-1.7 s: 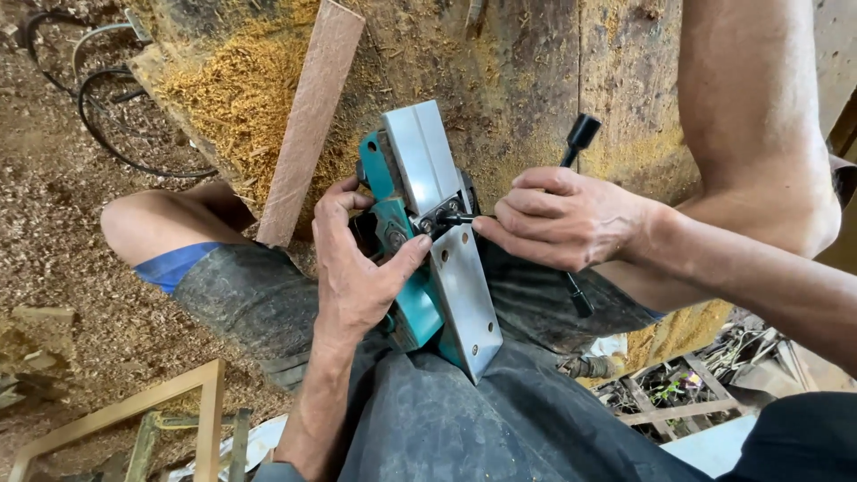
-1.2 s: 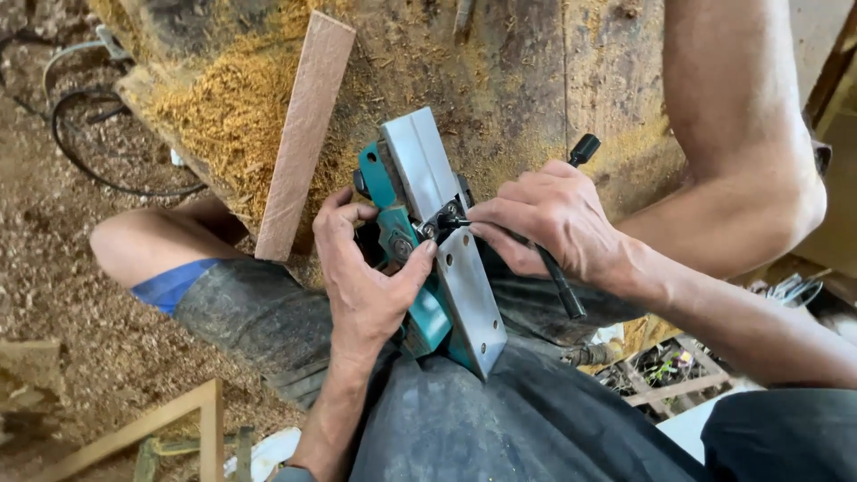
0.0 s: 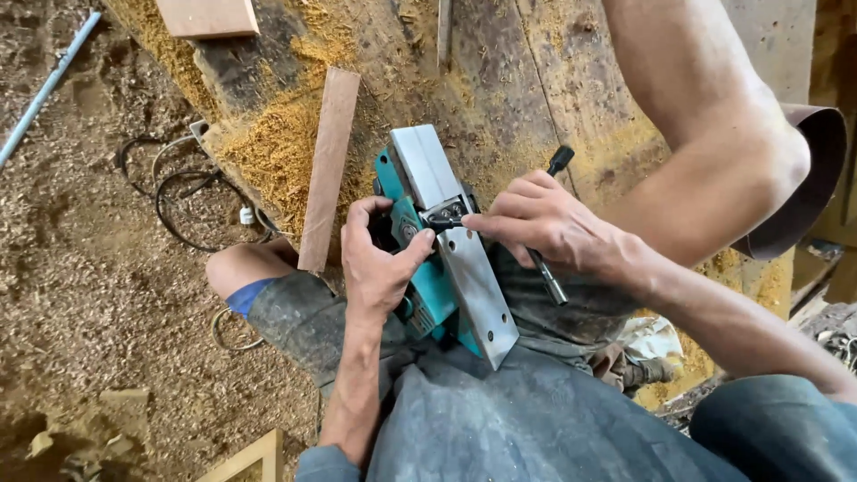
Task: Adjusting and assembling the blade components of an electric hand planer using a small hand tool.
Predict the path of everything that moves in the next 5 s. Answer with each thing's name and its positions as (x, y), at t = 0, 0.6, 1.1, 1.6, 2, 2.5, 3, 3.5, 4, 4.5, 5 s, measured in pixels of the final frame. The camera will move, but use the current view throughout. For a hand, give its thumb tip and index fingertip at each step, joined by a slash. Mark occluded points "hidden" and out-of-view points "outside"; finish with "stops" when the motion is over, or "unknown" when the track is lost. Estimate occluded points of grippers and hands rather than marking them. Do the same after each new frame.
teal electric hand planer: (442, 244) (434, 238) (426, 229) (423, 226) (419, 240) (430, 227) (431, 233) (433, 241) (432, 237) (426, 221) (427, 234)
black T-handle socket wrench: (533, 228) (518, 203) (504, 204) (536, 185) (511, 211) (508, 203) (510, 207) (532, 208) (526, 196) (522, 188) (545, 200)
left hand: (434, 238)/(389, 206) (434, 231)/(389, 201) (424, 229)/(388, 212) (413, 228)/(370, 193) (412, 239)/(357, 202) (439, 229)/(371, 174) (438, 228)/(360, 179) (420, 230)/(364, 182) (421, 232)/(367, 180) (420, 223)/(370, 183) (416, 226)/(368, 196)
right hand: (486, 231)/(470, 226) (456, 210)/(456, 205) (449, 188)/(443, 184) (504, 214)/(473, 182) (472, 223)/(461, 211) (456, 198)/(458, 202) (458, 201)/(450, 194) (490, 210)/(481, 205) (489, 205)/(472, 201) (477, 184)/(470, 185) (505, 195)/(493, 193)

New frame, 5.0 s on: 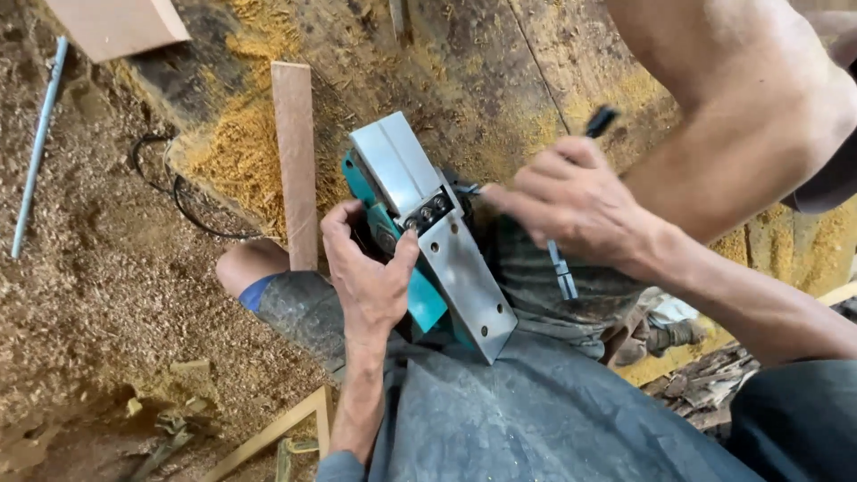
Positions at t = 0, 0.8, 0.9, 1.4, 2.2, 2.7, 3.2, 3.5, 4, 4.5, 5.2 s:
teal electric hand planer: (426, 238) (427, 228) (427, 220) (424, 221) (422, 228) (417, 218) (422, 222) (431, 245) (443, 246) (437, 243) (434, 246)
black T-handle socket wrench: (557, 201) (527, 180) (529, 174) (522, 174) (523, 193) (525, 196) (501, 193) (541, 235) (581, 256) (553, 267) (540, 274)
left hand: (412, 231)/(359, 201) (417, 227)/(370, 198) (416, 225)/(368, 196) (412, 222)/(361, 197) (411, 226)/(362, 200) (412, 221)/(365, 191) (420, 222)/(370, 196) (422, 230)/(373, 201) (433, 227)/(368, 181) (430, 226)/(359, 177) (416, 223)/(355, 177)
right hand: (505, 199)/(496, 191) (471, 192)/(472, 184) (470, 186)/(469, 181) (459, 174)/(464, 175) (473, 215)/(459, 203) (489, 218)/(453, 187) (450, 178)/(431, 163) (481, 224)/(467, 218) (537, 244)/(529, 218) (522, 267)/(513, 239) (514, 276)/(506, 249)

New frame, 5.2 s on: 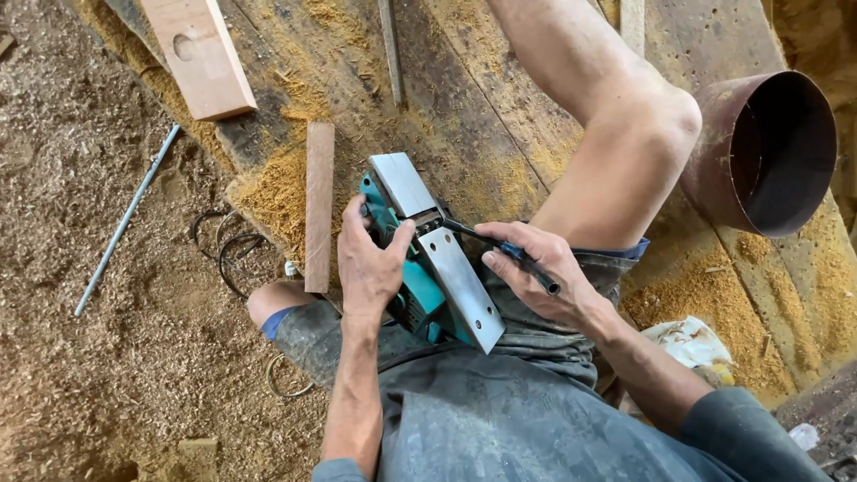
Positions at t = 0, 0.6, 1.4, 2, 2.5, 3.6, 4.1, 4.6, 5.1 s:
teal electric hand planer: (426, 250) (438, 249) (431, 250) (421, 247) (419, 249) (424, 246) (414, 231) (405, 219) (403, 219)
black T-handle socket wrench: (509, 250) (532, 225) (540, 202) (458, 209) (484, 194) (495, 204) (477, 185) (475, 176) (474, 188)
left hand: (409, 222)/(365, 195) (438, 216)/(373, 165) (420, 213)/(360, 179) (406, 237)/(363, 181) (406, 232)/(359, 184) (412, 229)/(365, 183) (407, 230)/(362, 179) stops
right hand: (487, 254)/(477, 229) (509, 231)/(501, 221) (516, 207)/(515, 194) (420, 219)/(442, 218) (465, 183)/(457, 195) (455, 208)/(467, 215) (452, 205)/(437, 206) (452, 191)/(433, 198) (428, 194)/(430, 196)

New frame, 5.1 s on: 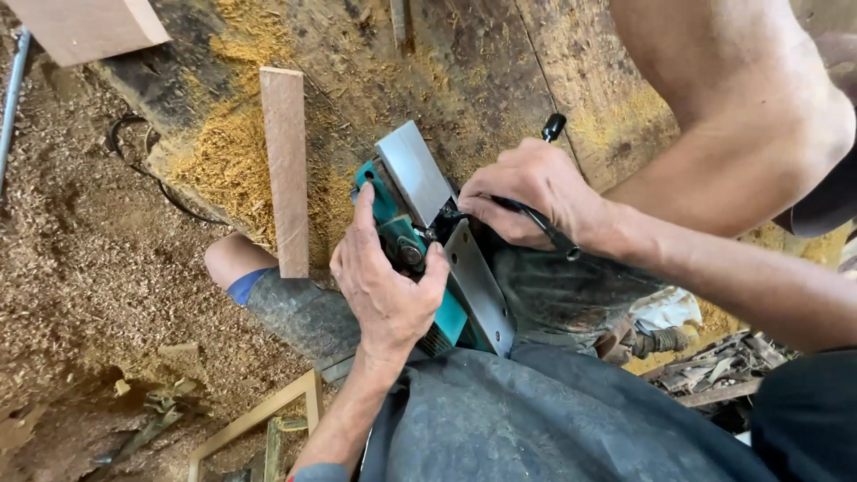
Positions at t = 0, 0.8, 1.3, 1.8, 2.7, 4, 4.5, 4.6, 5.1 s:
teal electric hand planer: (434, 244) (426, 254) (420, 261) (424, 272) (420, 260) (422, 257) (421, 257) stops
black T-handle socket wrench: (533, 201) (551, 286) (556, 265) (532, 263) (520, 261) (567, 218) (537, 237) (531, 231) (525, 227)
right hand: (466, 203)/(468, 202) (490, 301)/(488, 290) (498, 264)/(484, 248) (507, 309)/(455, 258) (453, 269)/(455, 254) (523, 242)/(493, 200) (493, 266)/(464, 235) (489, 262)/(460, 234) (449, 230)/(451, 227)

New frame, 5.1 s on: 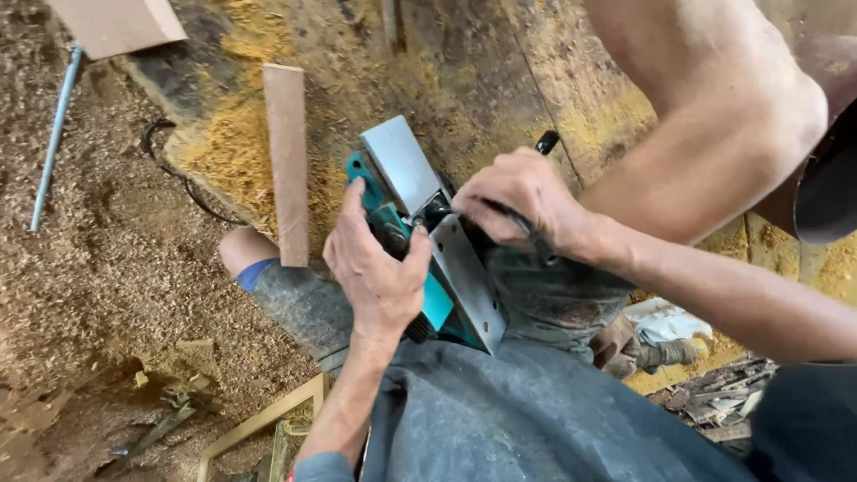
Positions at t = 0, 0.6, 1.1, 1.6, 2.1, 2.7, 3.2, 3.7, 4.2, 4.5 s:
teal electric hand planer: (427, 237) (437, 256) (445, 255) (456, 281) (456, 259) (457, 264) (457, 272) stops
black T-handle socket wrench: (525, 205) (647, 266) (786, 135) hidden hidden hidden hidden hidden hidden hidden
left hand: (424, 235)/(361, 179) (427, 248)/(336, 213) (425, 282)/(355, 238) (408, 356)/(365, 265) (417, 284)/(413, 269) (419, 293)/(410, 262) (420, 292)/(411, 261) (403, 281)/(374, 246) (362, 271)/(266, 240) (367, 258)/(263, 231)
right hand: (455, 206)/(456, 205) outside/(575, 255) (756, 146)/(756, 124) (798, 277)/(774, 266) (461, 218)/(471, 196) (484, 219)/(479, 211) (479, 230)/(474, 223) (472, 224)/(477, 227) stops

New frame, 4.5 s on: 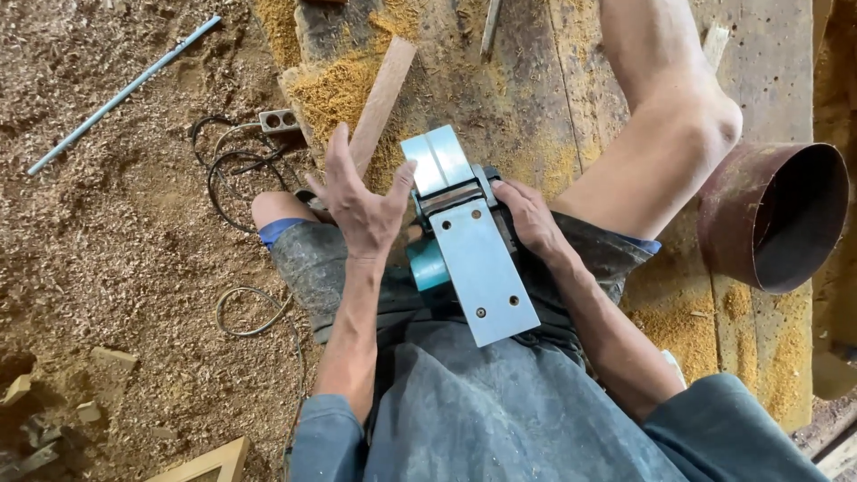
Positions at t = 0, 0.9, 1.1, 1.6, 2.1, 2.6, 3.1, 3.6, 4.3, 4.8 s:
teal electric hand planer: (462, 233) (461, 228) (461, 224) (454, 229) (449, 231) (451, 226) (455, 221) (453, 221) (445, 236) (446, 240)
short flat wooden strip: (376, 115) (376, 115) (376, 115) (376, 115) (376, 115) (376, 115) (376, 115) (367, 115) (281, 193) (411, 216)
left hand: (419, 158)/(346, 121) (448, 190)/(391, 138) (449, 158)/(380, 107) (424, 189)/(385, 153) (425, 205)/(402, 165) (414, 177)/(396, 159) (417, 181)/(401, 158) (373, 159)/(359, 130) (311, 221)/(264, 192) (424, 257)/(388, 219)
right hand: (489, 183)/(484, 201) (487, 177)/(487, 201) (487, 175)/(487, 199) (485, 176)/(475, 182) (489, 174)/(477, 178) (480, 178)/(473, 179) (489, 190)/(474, 165) (490, 179)/(476, 166) (480, 190)/(469, 174) (464, 205)/(465, 173)

